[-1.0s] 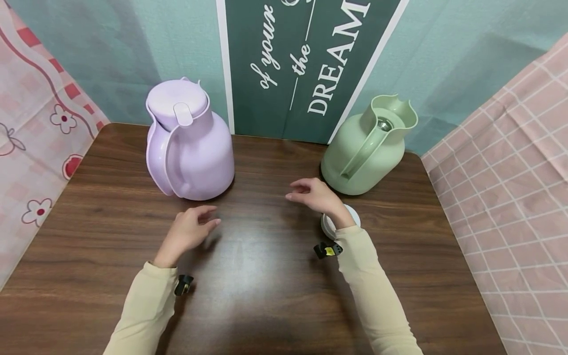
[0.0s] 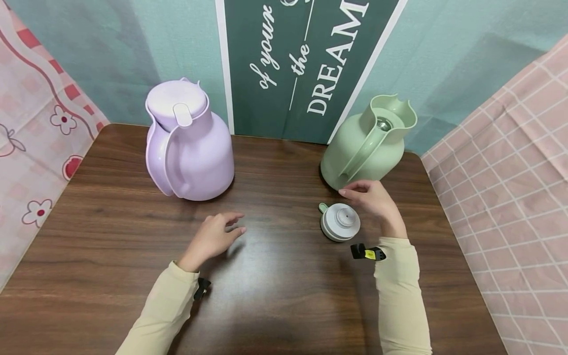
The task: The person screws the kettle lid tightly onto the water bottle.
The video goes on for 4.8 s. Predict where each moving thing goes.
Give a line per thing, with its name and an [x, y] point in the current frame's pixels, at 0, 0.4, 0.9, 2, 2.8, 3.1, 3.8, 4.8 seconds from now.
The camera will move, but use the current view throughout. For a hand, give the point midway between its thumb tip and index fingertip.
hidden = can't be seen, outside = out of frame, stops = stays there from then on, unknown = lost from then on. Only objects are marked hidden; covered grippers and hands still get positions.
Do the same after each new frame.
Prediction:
green thermos kettle: [365, 148] [365, 148] [365, 148] [363, 148] [358, 148] [354, 148] [342, 148] [324, 151]
right hand: [349, 192] [359, 176] [358, 164] [358, 167] [352, 171] [350, 173] [341, 177] [324, 186]

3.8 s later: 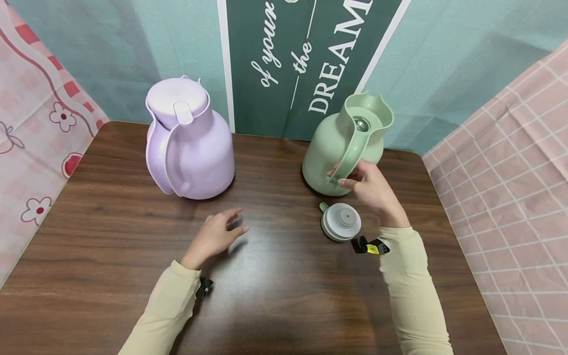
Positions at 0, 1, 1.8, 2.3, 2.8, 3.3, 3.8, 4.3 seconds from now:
green thermos kettle: [344, 148] [326, 150] [314, 155] [305, 160] [297, 166] [292, 171] [288, 177] [286, 180]
left hand: [247, 218] [251, 212] [263, 204] [265, 201] [265, 196] [261, 196] [258, 202] [256, 206]
right hand: [342, 177] [325, 186] [313, 195] [304, 205] [296, 216] [290, 226] [286, 236] [282, 240]

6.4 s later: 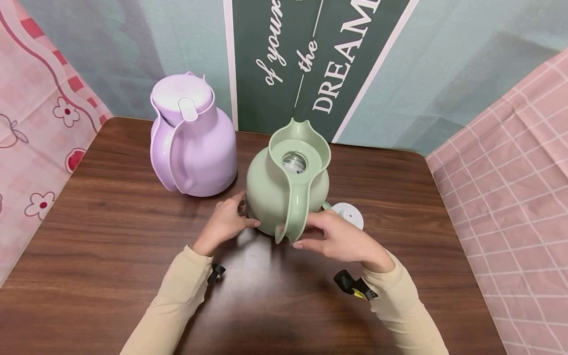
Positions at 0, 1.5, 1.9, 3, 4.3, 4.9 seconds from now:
left hand: [259, 208] [278, 236] [287, 242] stops
right hand: [293, 242] [343, 212] [348, 212] [346, 221] stops

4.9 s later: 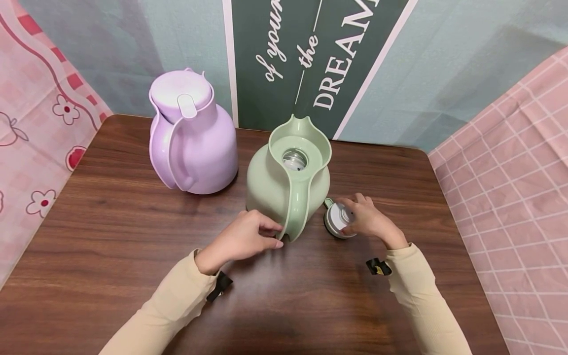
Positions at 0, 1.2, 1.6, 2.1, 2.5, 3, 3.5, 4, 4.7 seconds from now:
green and white kettle lid: [343, 220] [342, 219] [342, 219] [342, 220] [342, 218] [346, 212] [355, 193] [364, 171] [365, 123]
right hand: [347, 218] [347, 218] [347, 217] [346, 217] [348, 217] [354, 210] [365, 192] [379, 170] [384, 121]

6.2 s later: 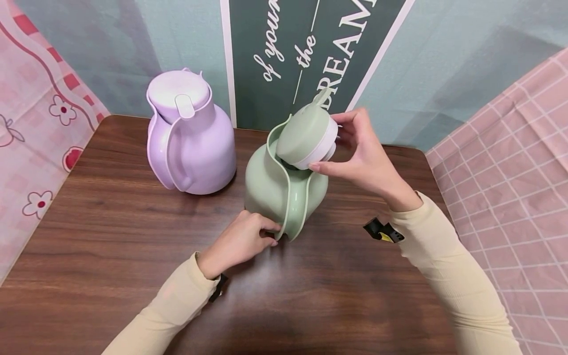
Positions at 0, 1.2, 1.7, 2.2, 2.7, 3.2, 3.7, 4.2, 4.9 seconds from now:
right hand: [330, 143] [331, 139] [328, 121] [317, 134] [323, 139] [325, 143] [323, 138] [321, 140] [321, 146]

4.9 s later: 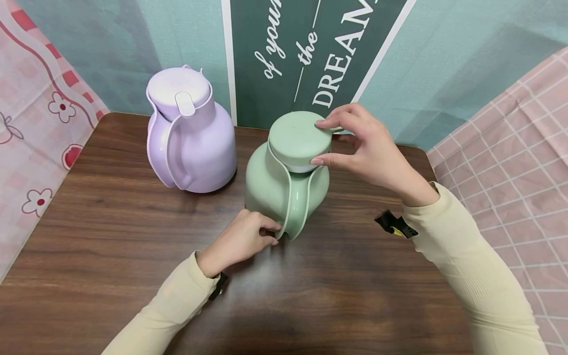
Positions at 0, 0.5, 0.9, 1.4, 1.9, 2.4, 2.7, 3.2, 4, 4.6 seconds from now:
right hand: [323, 144] [328, 147] [330, 152] [326, 145] [332, 150] [337, 156] [339, 159] [342, 157] [335, 171] [339, 149]

